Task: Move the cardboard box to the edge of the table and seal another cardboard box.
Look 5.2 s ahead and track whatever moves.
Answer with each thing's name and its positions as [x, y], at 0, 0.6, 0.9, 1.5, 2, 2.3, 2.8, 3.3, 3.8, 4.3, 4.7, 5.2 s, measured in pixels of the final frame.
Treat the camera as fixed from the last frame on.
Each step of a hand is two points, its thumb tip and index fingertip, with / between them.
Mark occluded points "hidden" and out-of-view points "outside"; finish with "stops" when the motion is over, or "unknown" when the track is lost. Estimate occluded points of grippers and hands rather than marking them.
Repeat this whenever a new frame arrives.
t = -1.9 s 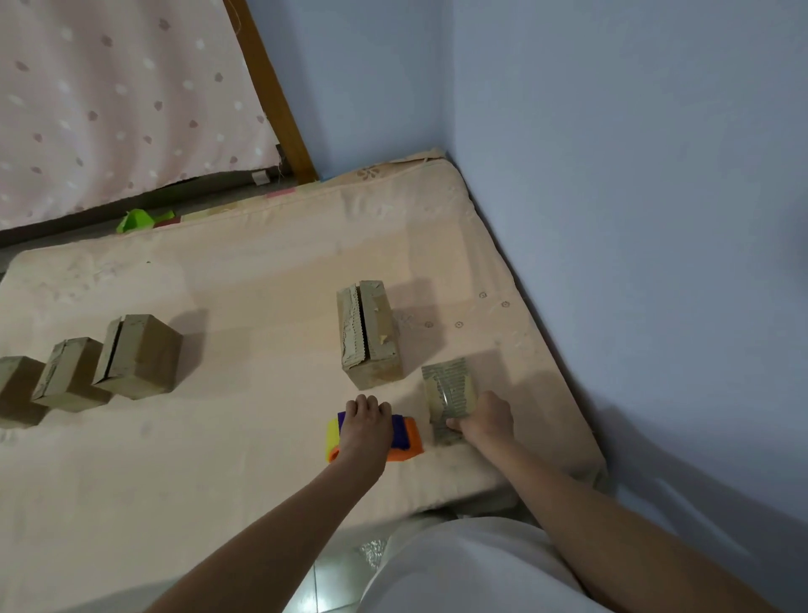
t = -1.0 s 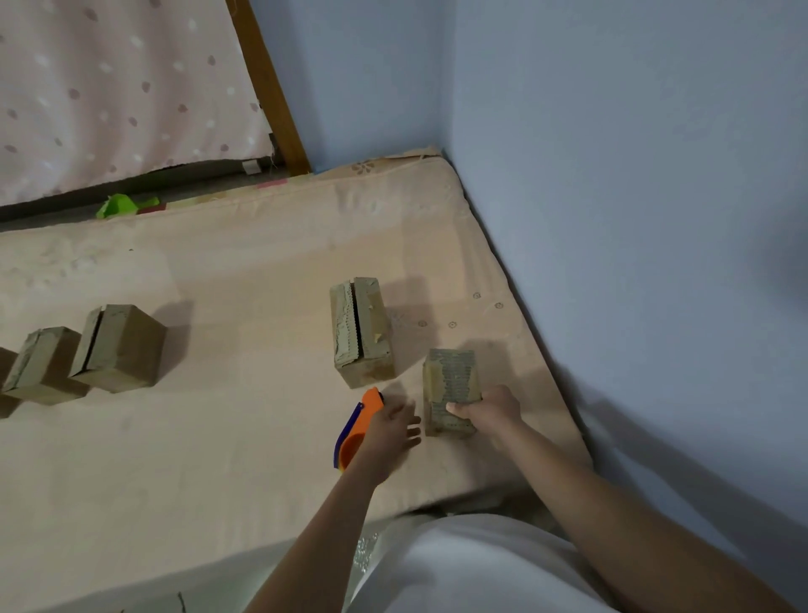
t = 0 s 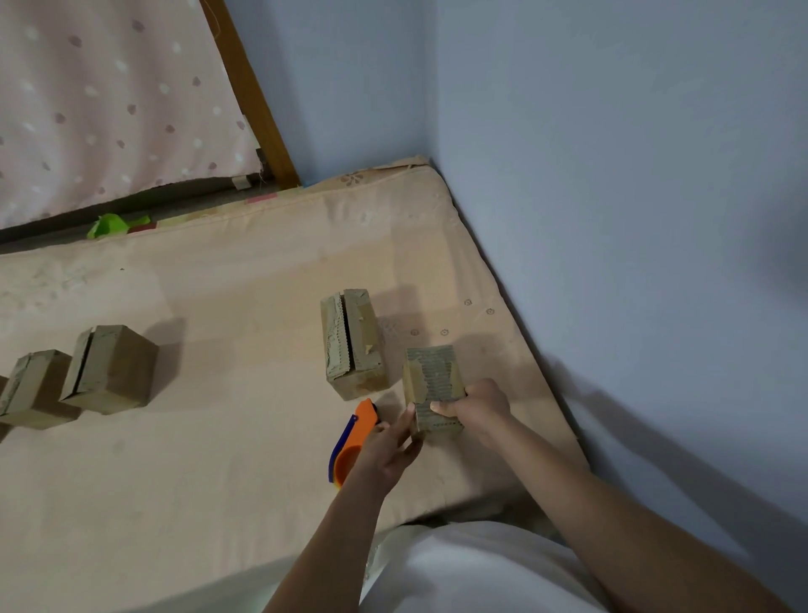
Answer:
small cardboard box with torn top: [434, 391] [439, 389] [444, 401] [432, 415] [434, 414] [435, 413] [433, 411] [434, 412] [434, 417] [436, 421] stops
left hand: [416, 411]/[409, 416] [419, 400]/[416, 385] [421, 396]/[422, 396] [395, 399]/[403, 390] [398, 397]/[404, 388] [400, 393]/[406, 386] [402, 392]/[402, 384] [405, 392]/[406, 387] [395, 389]/[403, 392] [416, 396]/[409, 400] [419, 387]/[406, 395] [416, 398]/[407, 401]
right hand: [429, 404]/[448, 403] [430, 395]/[453, 394] [439, 388]/[452, 395] [461, 385]/[456, 385] [454, 382]/[450, 377] [450, 382]/[446, 375] [450, 380]/[447, 375] [450, 383]/[449, 379] [453, 378]/[447, 385] [439, 385]/[447, 388] [442, 378]/[448, 387] [446, 384]/[449, 391]

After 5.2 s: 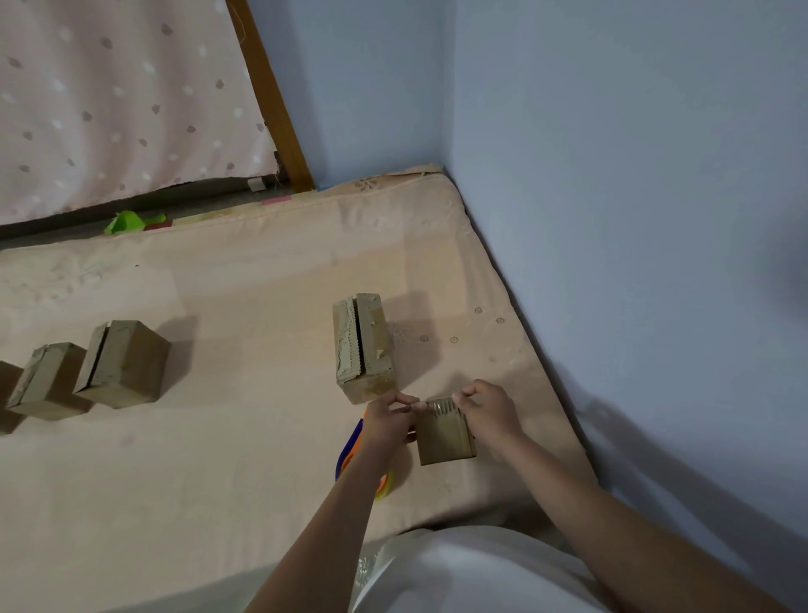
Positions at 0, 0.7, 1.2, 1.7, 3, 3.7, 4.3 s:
left hand: [426, 404]/[417, 407] [421, 398]/[415, 407] [422, 389]/[417, 397] [419, 403]/[420, 405] [442, 418]/[428, 435] [434, 413]/[428, 428] [431, 408]/[420, 420]
right hand: [457, 392]/[459, 398] [456, 389]/[459, 403] [452, 385]/[459, 400] [469, 382]/[465, 402] [453, 429]/[457, 433] [446, 410]/[455, 422] [440, 409]/[450, 419]

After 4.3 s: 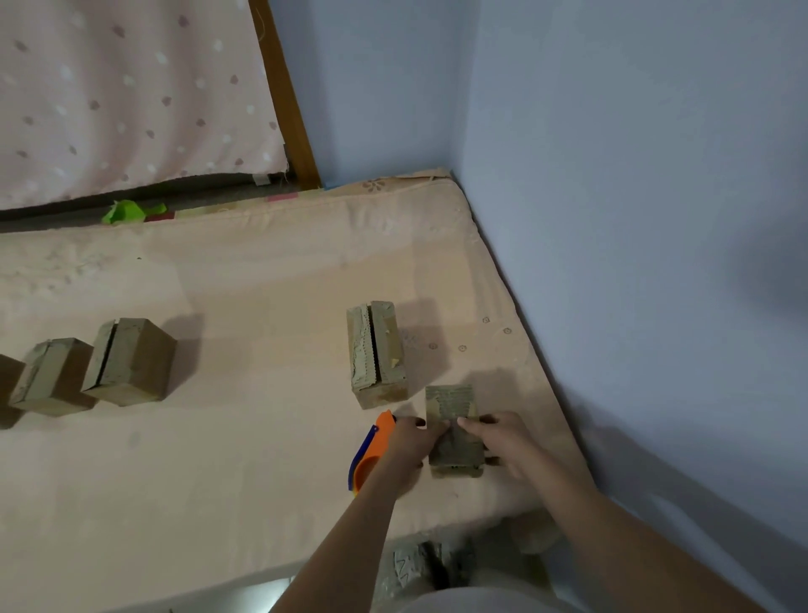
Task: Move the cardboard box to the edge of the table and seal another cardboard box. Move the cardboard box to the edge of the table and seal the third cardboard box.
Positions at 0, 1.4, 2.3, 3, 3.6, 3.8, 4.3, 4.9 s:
small cardboard box with torn top: [453, 431] [151, 536] outside outside outside outside outside outside
left hand: [446, 418]/[433, 428] [150, 522]/[149, 527] outside outside outside outside outside outside
right hand: [455, 419]/[463, 428] [157, 524]/[186, 512] outside outside outside outside outside outside

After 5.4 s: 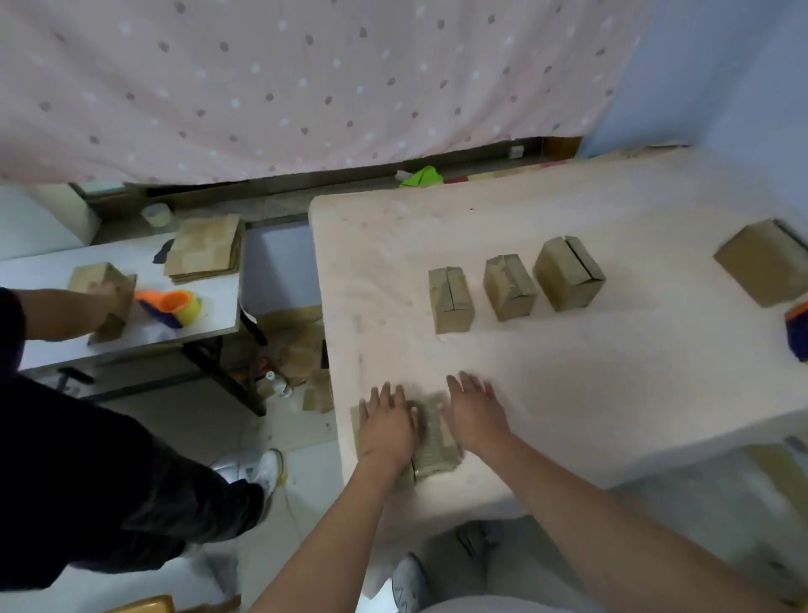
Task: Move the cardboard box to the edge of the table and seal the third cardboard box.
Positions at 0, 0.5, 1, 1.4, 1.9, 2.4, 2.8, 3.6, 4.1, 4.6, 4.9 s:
small cardboard box with torn top: [436, 436] [437, 414] hidden hidden hidden hidden hidden hidden hidden hidden hidden
larger cardboard box with gapped flaps: [764, 262] [764, 262] [764, 262] [764, 262] [764, 262] [752, 266] [735, 272] outside outside outside outside
left hand: [411, 403]/[396, 380] [559, 351]/[538, 331] [730, 318]/[700, 300] [802, 300]/[770, 289] outside/[784, 263] [798, 238]/[769, 231] [781, 262]/[766, 270] outside outside outside outside
right hand: [441, 400]/[452, 372] [582, 352]/[597, 345] [767, 319]/[772, 315] outside outside outside [805, 251]/[793, 258] outside outside outside outside

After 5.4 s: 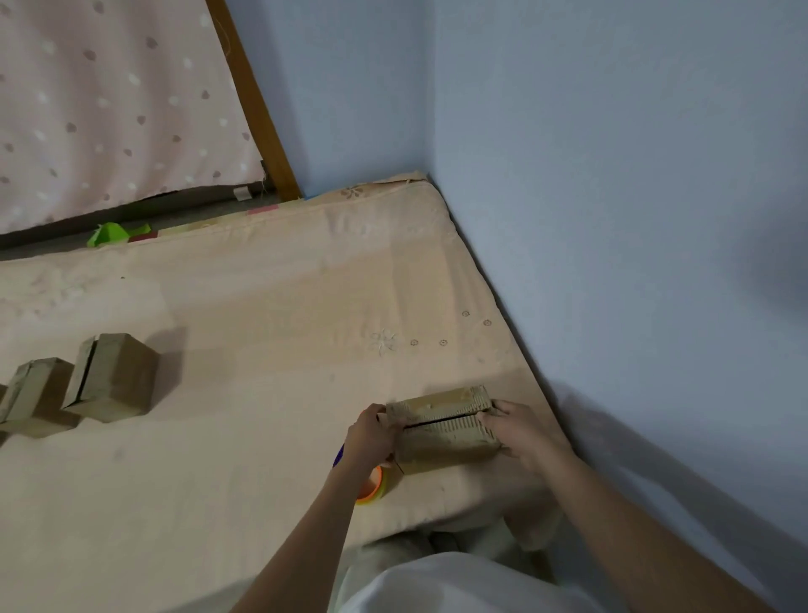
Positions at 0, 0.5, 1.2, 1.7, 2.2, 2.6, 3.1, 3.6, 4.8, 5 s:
larger cardboard box with gapped flaps: [443, 428] [443, 431] [445, 428] [444, 428] [444, 426] [448, 430] [456, 442] stops
orange and blue tape dispenser: [362, 475] [362, 475] [363, 457] [358, 444] [375, 395] [408, 403] [420, 410] [432, 411] [429, 418] [428, 419]
left hand: [402, 415]/[388, 411] [407, 428]/[387, 417] [357, 433]/[346, 417] [338, 452]/[335, 442] [349, 410]/[354, 391] [397, 419]/[389, 390] [405, 426]/[399, 390] [409, 422]/[412, 388] [403, 431]/[406, 390] [400, 431]/[403, 389]
right hand: [479, 413]/[474, 406] [478, 412]/[483, 407] [425, 447]/[424, 406] [433, 500]/[435, 452] [424, 454]/[426, 415] [427, 444]/[418, 415] [455, 404]/[450, 404] [476, 411]/[475, 411] [503, 406]/[506, 413] [498, 405]/[501, 411]

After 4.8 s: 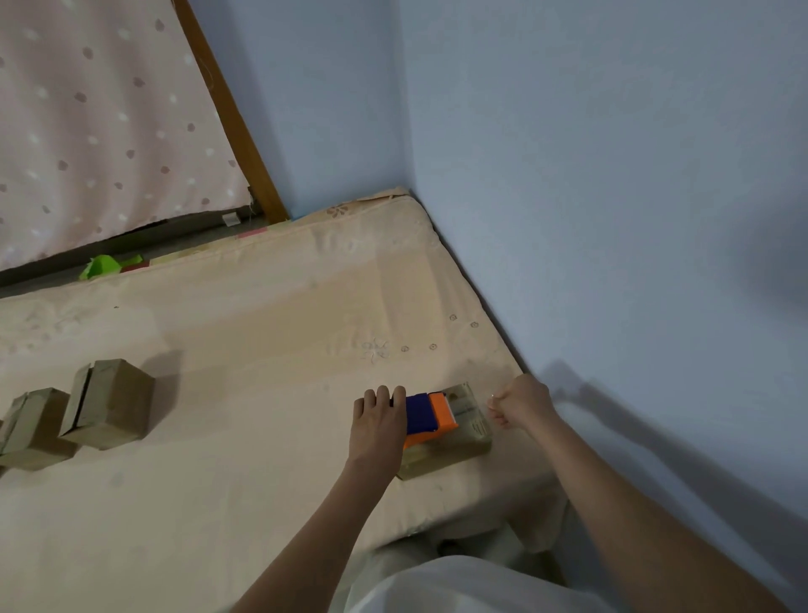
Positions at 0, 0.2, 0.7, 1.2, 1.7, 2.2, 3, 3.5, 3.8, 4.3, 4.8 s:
larger cardboard box with gapped flaps: [449, 437] [449, 437] [449, 437] [449, 437] [453, 433] [454, 432] [451, 431] [440, 429] [436, 426] [436, 430] [428, 434]
orange and blue tape dispenser: [420, 417] [419, 417] [424, 417] [423, 419] [423, 418] [424, 417] [418, 417] [384, 428] [382, 428] [382, 428] [377, 433]
left hand: [396, 431]/[396, 391] [393, 431]/[393, 390] [399, 436]/[399, 394] [397, 435]/[401, 395] [396, 433]/[400, 392] [398, 435]/[403, 393] [390, 437]/[399, 392] [361, 451]/[371, 405] [363, 449]/[371, 405] [360, 450]/[368, 407] [354, 458]/[363, 410]
right hand: [491, 400]/[495, 407] [487, 400]/[490, 405] [484, 405]/[489, 411] [478, 398]/[485, 409] [471, 397]/[483, 416] [471, 401]/[480, 412] [465, 408]/[481, 412] [463, 407]/[481, 414] [435, 418]/[435, 413] [429, 464]/[442, 449] [416, 444]/[432, 405]

